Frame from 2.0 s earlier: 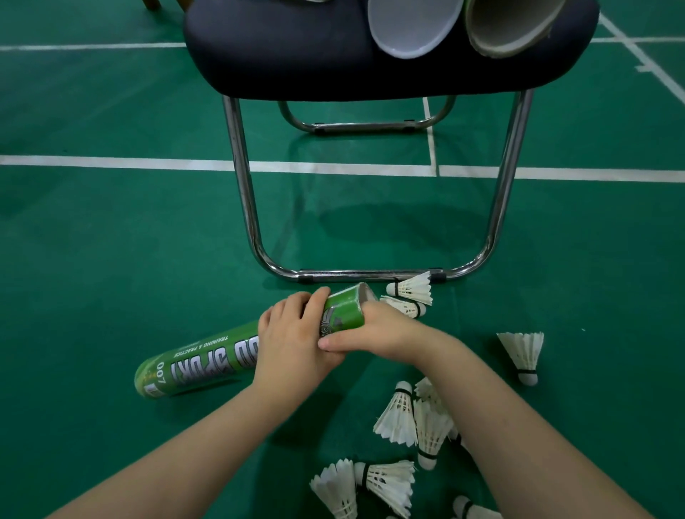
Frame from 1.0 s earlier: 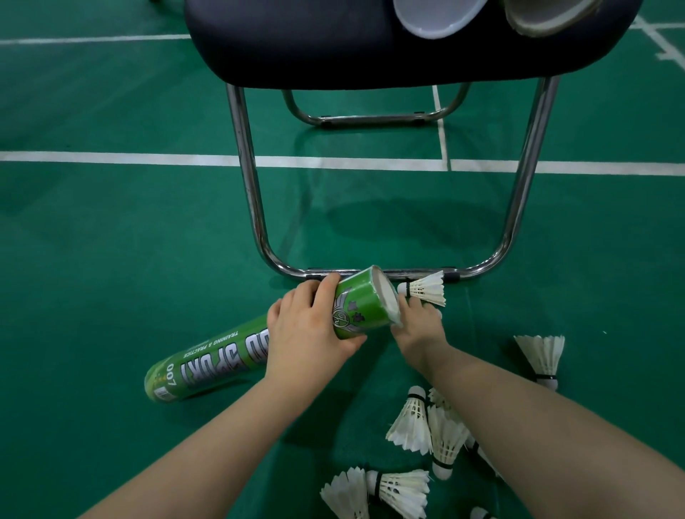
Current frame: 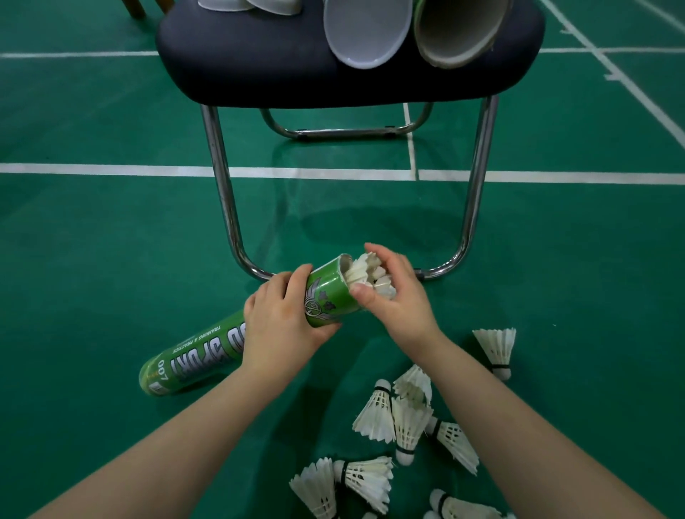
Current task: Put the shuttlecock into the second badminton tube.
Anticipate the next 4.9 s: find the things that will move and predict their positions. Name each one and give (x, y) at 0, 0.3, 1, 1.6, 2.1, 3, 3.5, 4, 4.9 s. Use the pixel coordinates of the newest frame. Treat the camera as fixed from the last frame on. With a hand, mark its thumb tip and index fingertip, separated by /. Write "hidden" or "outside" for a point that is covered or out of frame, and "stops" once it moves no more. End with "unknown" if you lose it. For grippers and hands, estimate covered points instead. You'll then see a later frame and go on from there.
green shuttlecock tube with 007 lettering: (250, 330) (255, 323) (256, 327) (279, 316) (271, 320) (259, 328) (258, 347) (280, 358) (280, 356)
white feather shuttlecock: (369, 275) (357, 266) hidden hidden hidden hidden hidden hidden hidden
white feather shuttlecock: (388, 284) (388, 284) (388, 284) (400, 280) (411, 274) (361, 272) hidden hidden hidden
white feather shuttlecock: (409, 428) (409, 428) (409, 428) (409, 428) (409, 428) (409, 428) (409, 428) (409, 428) (407, 400)
left hand: (336, 329)/(306, 270) (344, 313)/(308, 260) (345, 336)/(309, 276) (368, 319)/(332, 264) (360, 317)/(325, 264) (348, 326)/(308, 267) (329, 345)/(315, 292) (374, 374)/(343, 307) (374, 365)/(341, 301)
right hand: (347, 287)/(357, 245) (357, 296)/(359, 261) (389, 250)/(377, 265) (392, 284)/(397, 291) (414, 267)/(431, 256) (373, 284)/(377, 249) (313, 355)/(321, 342) (415, 330)/(431, 308) (401, 379)/(415, 400)

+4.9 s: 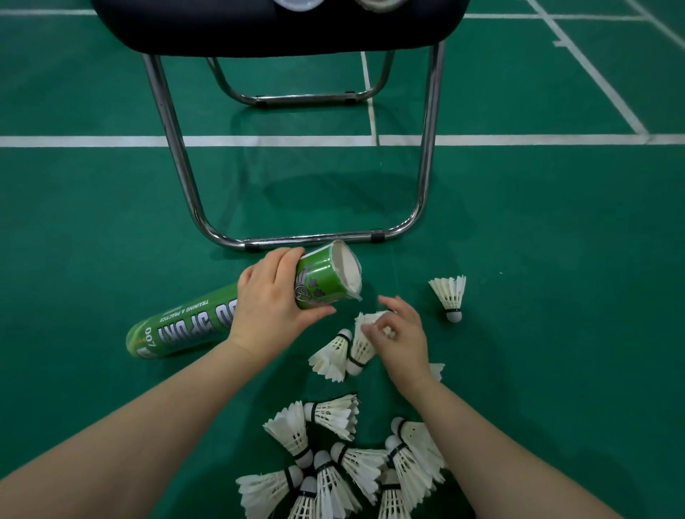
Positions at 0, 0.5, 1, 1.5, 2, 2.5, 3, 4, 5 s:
green shuttlecock tube with 007 lettering: (242, 306) (237, 294) (243, 289) (232, 294) (219, 295) (192, 341) (186, 340) (215, 317) (206, 330)
white feather shuttlecock: (365, 340) (368, 244) (341, 238) (325, 237) hidden hidden hidden hidden hidden
white feather shuttlecock: (332, 357) (332, 357) (332, 357) (332, 357) (332, 357) (333, 369) (340, 346) (334, 259) hidden
left hand: (332, 309)/(299, 253) (323, 292)/(288, 237) (332, 279)/(291, 233) (314, 281)/(282, 238) (301, 298)/(269, 241) (281, 354)/(252, 292) (277, 351)/(245, 290) (307, 309)/(270, 253) (293, 323)/(269, 278)
right hand: (360, 324)/(372, 339) (380, 209)/(388, 211) (329, 237)/(338, 207) (301, 281)/(306, 281) (345, 253)/(339, 240) (359, 371)/(306, 354) (335, 376)/(291, 357) (342, 239)/(338, 215) (261, 347)/(265, 311)

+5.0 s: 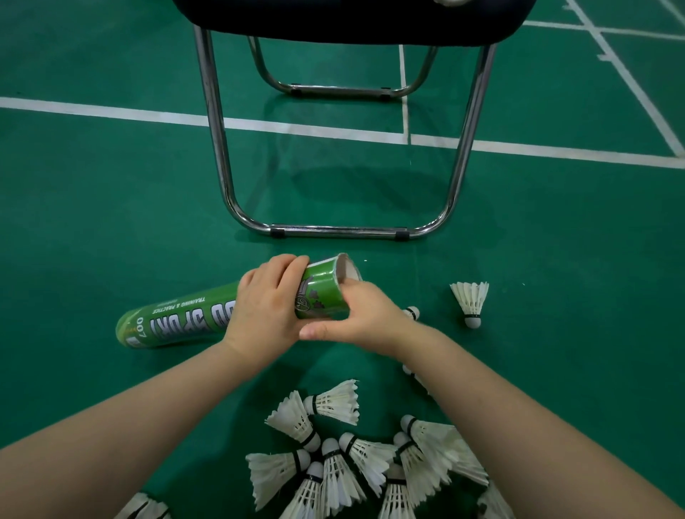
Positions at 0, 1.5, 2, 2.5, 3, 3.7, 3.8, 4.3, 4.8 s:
green shuttlecock tube with 007 lettering: (238, 307) (216, 309) (218, 307) (214, 326) (162, 360) (130, 377) (129, 375) (146, 343) (191, 310)
white feather shuttlecock: (335, 403) (340, 266) (328, 254) hidden hidden hidden hidden hidden hidden
white feather shuttlecock: (292, 421) (292, 421) (292, 421) (292, 421) (292, 421) (289, 405) (294, 392) (300, 261) (285, 249)
left hand: (322, 309)/(301, 263) (311, 314)/(284, 254) (320, 303)/(285, 249) (300, 331)/(288, 281) (256, 382)/(241, 316) (234, 389)/(213, 328) (233, 386)/(212, 325) (250, 336)/(215, 280) (289, 295)/(247, 236)
right hand: (294, 328)/(296, 295) (337, 278)/(336, 224) (322, 283)/(312, 286) (286, 335)/(284, 331) (283, 358)/(302, 321) (264, 409)/(287, 360) (271, 396)/(294, 350) (299, 254)/(325, 221) (287, 267)/(297, 223)

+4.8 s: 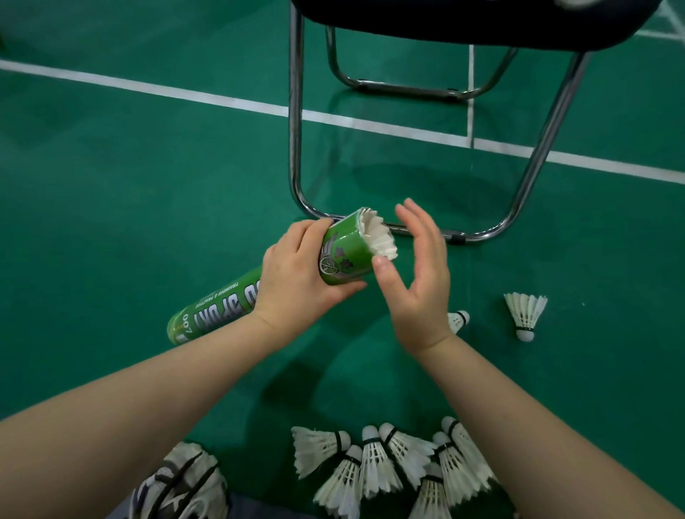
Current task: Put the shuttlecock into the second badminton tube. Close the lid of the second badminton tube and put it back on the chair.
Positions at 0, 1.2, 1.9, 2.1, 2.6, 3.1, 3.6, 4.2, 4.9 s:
green shuttlecock tube with 007 lettering: (276, 282) (321, 270) (314, 50) outside outside outside (221, 21) (237, 57) (328, 162)
white plastic tube lid: hidden outside outside outside outside outside outside outside (327, 29)
left hand: (366, 281)/(332, 220) (403, 282)/(375, 217) (424, 102)/outside (406, 18)/outside outside outside outside (319, 9)/outside (369, 148)/(330, 92)
right hand: (378, 252)/(387, 212) (407, 209)/(438, 153) outside outside outside outside outside outside (299, 61)/outside

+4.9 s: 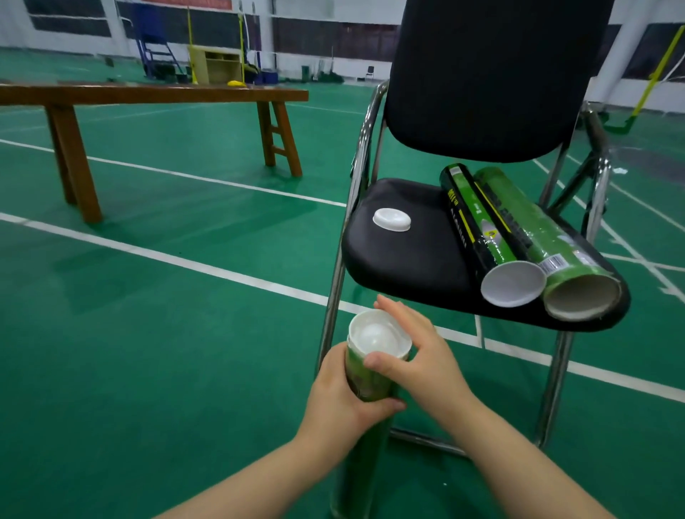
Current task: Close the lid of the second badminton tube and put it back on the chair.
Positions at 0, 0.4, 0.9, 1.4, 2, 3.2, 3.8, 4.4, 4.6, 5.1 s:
green shuttlecock tube with 007 lettering: (366, 417) (368, 424) (368, 438) (368, 437) (366, 446) (373, 469) (374, 464) (305, 446) (319, 335) (562, 206)
white plastic tube lid: (380, 335) (385, 339) (389, 348) (382, 347) (383, 350) (372, 364) (375, 381) outside outside outside
left hand: (404, 407)/(372, 354) (408, 394)/(367, 291) (404, 386)/(391, 322) (390, 386)/(374, 310) (390, 391)/(380, 315) (388, 407)/(354, 313) (381, 404)/(385, 441) (328, 359)/(265, 314) (400, 311)/(311, 206) (599, 246)/(552, 125)
right hand: (360, 366)/(369, 298) (364, 371)/(373, 310) (365, 367)/(368, 324) (352, 353)/(363, 318) (355, 359)/(363, 314) (358, 399)/(362, 322) (348, 416)/(372, 339) outside/(412, 489) outside/(447, 455) (506, 442)/(659, 329)

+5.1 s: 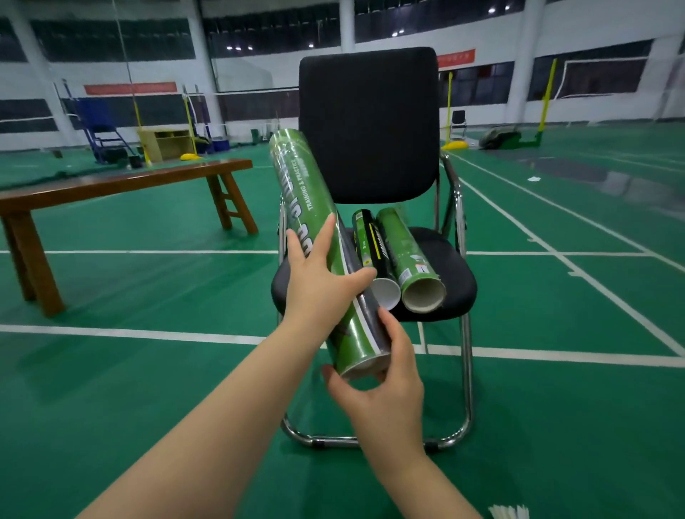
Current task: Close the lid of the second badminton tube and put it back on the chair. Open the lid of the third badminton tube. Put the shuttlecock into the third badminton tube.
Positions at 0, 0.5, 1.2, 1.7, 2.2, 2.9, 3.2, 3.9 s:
green shuttlecock tube with 007 lettering: (326, 251) (425, 215) (451, 248) (420, 257) (420, 257) (420, 257) (420, 257) hidden
green shuttlecock tube with barcode: (406, 255) (406, 255) (406, 255) (403, 253) (419, 233) (266, 350) (257, 480) outside
white plastic tube lid: (367, 368) (458, 313) (472, 289) (464, 285) (464, 285) (464, 285) (464, 285) hidden
left hand: (372, 265)/(334, 206) (457, 230)/(433, 181) (464, 249)/(455, 237) (393, 287)/(409, 234) (392, 298)/(379, 223) (280, 382)/(274, 321) outside/(263, 473) outside/(284, 503)
right hand: (316, 376)/(371, 303) (407, 312)/(463, 262) (443, 294)/(471, 258) (407, 338)/(404, 267) (407, 273)/(416, 231) (245, 396)/(272, 322) outside/(251, 458) outside/(305, 505)

